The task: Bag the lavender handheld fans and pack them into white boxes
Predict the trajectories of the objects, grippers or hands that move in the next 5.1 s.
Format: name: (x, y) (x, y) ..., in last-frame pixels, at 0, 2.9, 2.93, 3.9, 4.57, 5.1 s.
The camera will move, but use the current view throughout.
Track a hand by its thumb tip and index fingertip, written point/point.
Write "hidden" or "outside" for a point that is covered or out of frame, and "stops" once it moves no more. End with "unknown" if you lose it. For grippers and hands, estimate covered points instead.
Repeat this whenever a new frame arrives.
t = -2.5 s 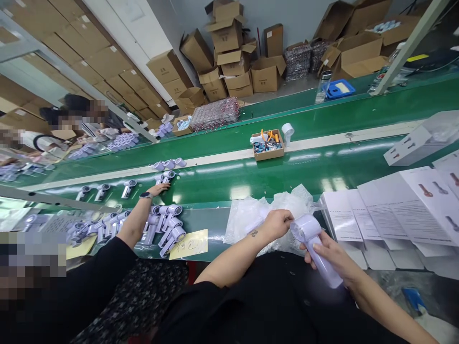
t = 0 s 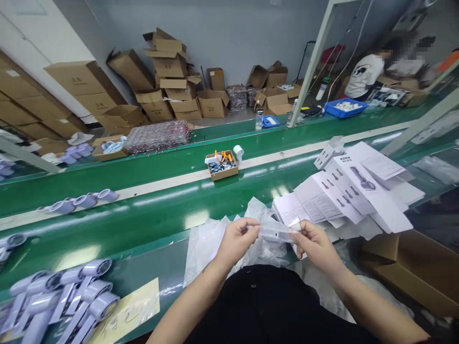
pile of bubble wrap bags: (229, 247) (229, 247) (229, 247) (233, 243) (236, 244) (239, 245)
white fan box: hidden (259, 173) (258, 174) (272, 175) stops
left hand: (262, 233)/(261, 224) (255, 228)/(251, 230) (253, 230)/(251, 232) unknown
right hand: (289, 232)/(295, 238) (262, 165)/(264, 158) (260, 169)/(262, 163) (259, 253)/(252, 236) (254, 250)/(247, 238) (269, 272)/(265, 255)

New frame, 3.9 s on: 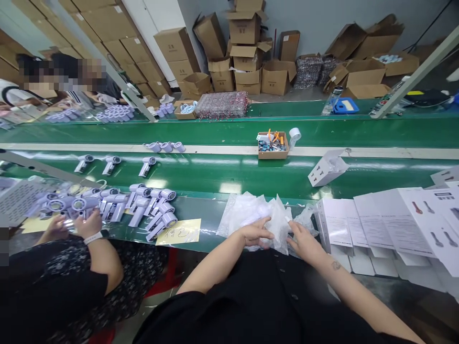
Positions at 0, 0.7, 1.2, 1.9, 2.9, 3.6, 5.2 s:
pile of bubble wrap bags: (264, 220) (266, 222) (268, 223) (264, 221) (275, 217) (287, 215) (268, 222)
right hand: (288, 240)/(285, 222) (281, 235)/(277, 222) (291, 260)/(291, 244) (293, 244)/(291, 237) (293, 232)/(295, 227) (295, 241)/(302, 229) (305, 234)/(305, 235)

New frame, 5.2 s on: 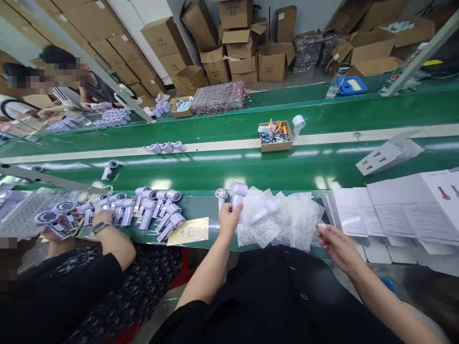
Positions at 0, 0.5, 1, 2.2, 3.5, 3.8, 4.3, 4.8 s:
lavender handheld fan: hidden (376, 232) (364, 250) (324, 255) (333, 260) (349, 240) (314, 209) (288, 194)
clear bubble wrap bag: hidden (302, 216) (304, 219) (304, 227) (331, 262) (343, 239) (316, 208) (292, 196)
white fan box: hidden hidden hidden hidden outside outside outside (384, 167)
right hand: (319, 228)/(318, 229) (379, 227)/(367, 222) (366, 246)/(359, 240) (328, 254)/(313, 237) (355, 260)/(358, 275) (383, 234)/(379, 248) outside unknown

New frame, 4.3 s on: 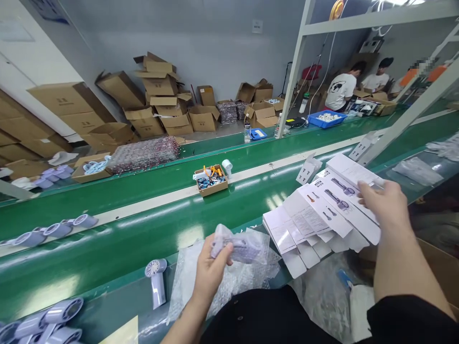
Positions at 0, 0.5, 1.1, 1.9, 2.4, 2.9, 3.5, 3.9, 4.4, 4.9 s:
lavender handheld fan: (239, 249) (216, 243) (208, 203) (234, 196) hidden hidden hidden hidden hidden hidden
lavender handheld fan: (157, 280) (157, 280) (157, 280) (157, 280) (155, 281) (171, 252) (279, 235) (267, 266) (265, 265) (262, 275)
clear bubble wrap bag: (241, 247) (222, 243) (206, 204) (234, 195) hidden hidden hidden hidden hidden hidden
clear bubble wrap bag: hidden hidden hidden hidden hidden hidden (251, 258) (231, 243) (243, 252) (243, 249)
white fan box: (355, 173) (279, 193) (220, 208) (234, 200) (264, 187) (259, 189) (274, 185) stops
left hand: (231, 245)/(228, 238) (198, 234)/(195, 231) (194, 203)/(190, 204) (190, 223)/(191, 217) (157, 288)/(147, 295) (176, 259)/(180, 266) (252, 231)/(248, 232) (227, 223)/(225, 218) (246, 250)/(248, 251) (240, 260)/(244, 260)

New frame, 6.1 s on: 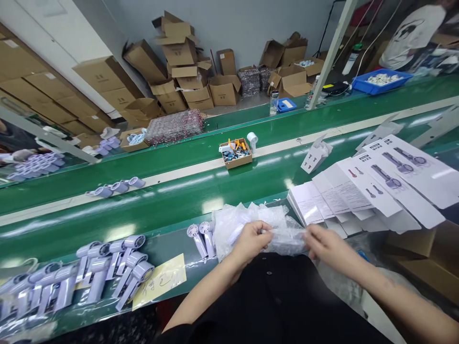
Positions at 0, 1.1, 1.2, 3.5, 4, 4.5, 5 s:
lavender handheld fan: (285, 239) (261, 161) (272, 155) hidden hidden hidden hidden
lavender handheld fan: (196, 239) (196, 239) (196, 239) (196, 239) (196, 239) (194, 238) (264, 204)
clear bubble wrap bag: (285, 240) (258, 162) (270, 156) hidden hidden hidden hidden
white fan box: hidden (277, 166) (272, 164) (292, 128) (293, 139) (295, 153) (295, 153)
left hand: (274, 231)/(273, 231) (243, 165)/(241, 166) (260, 158)/(257, 159) (282, 163)/(286, 161) (189, 214)/(189, 218) (205, 243)/(202, 247) (264, 226)/(265, 230)
right hand: (301, 235)/(309, 246) (282, 160)/(281, 162) (278, 162)/(280, 164) (270, 169)/(282, 160) unknown

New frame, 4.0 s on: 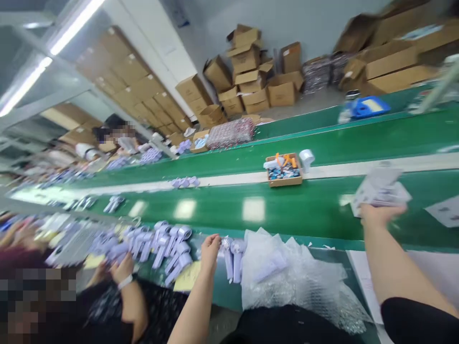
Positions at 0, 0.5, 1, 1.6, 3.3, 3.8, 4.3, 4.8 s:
lavender handheld fan: (227, 256) (225, 254) (306, 264) outside outside outside (303, 303) (268, 241)
clear bubble wrap bag: hidden hidden hidden (319, 300) outside outside (306, 302) (267, 238)
white fan box: (383, 212) (384, 248) stops
left hand: (223, 233)/(223, 234) (233, 264)/(231, 266) (302, 292)/(303, 292) (314, 314)/(316, 317) (328, 335)/(333, 336) outside/(341, 334) (291, 285)/(291, 280) (252, 242)/(253, 229)

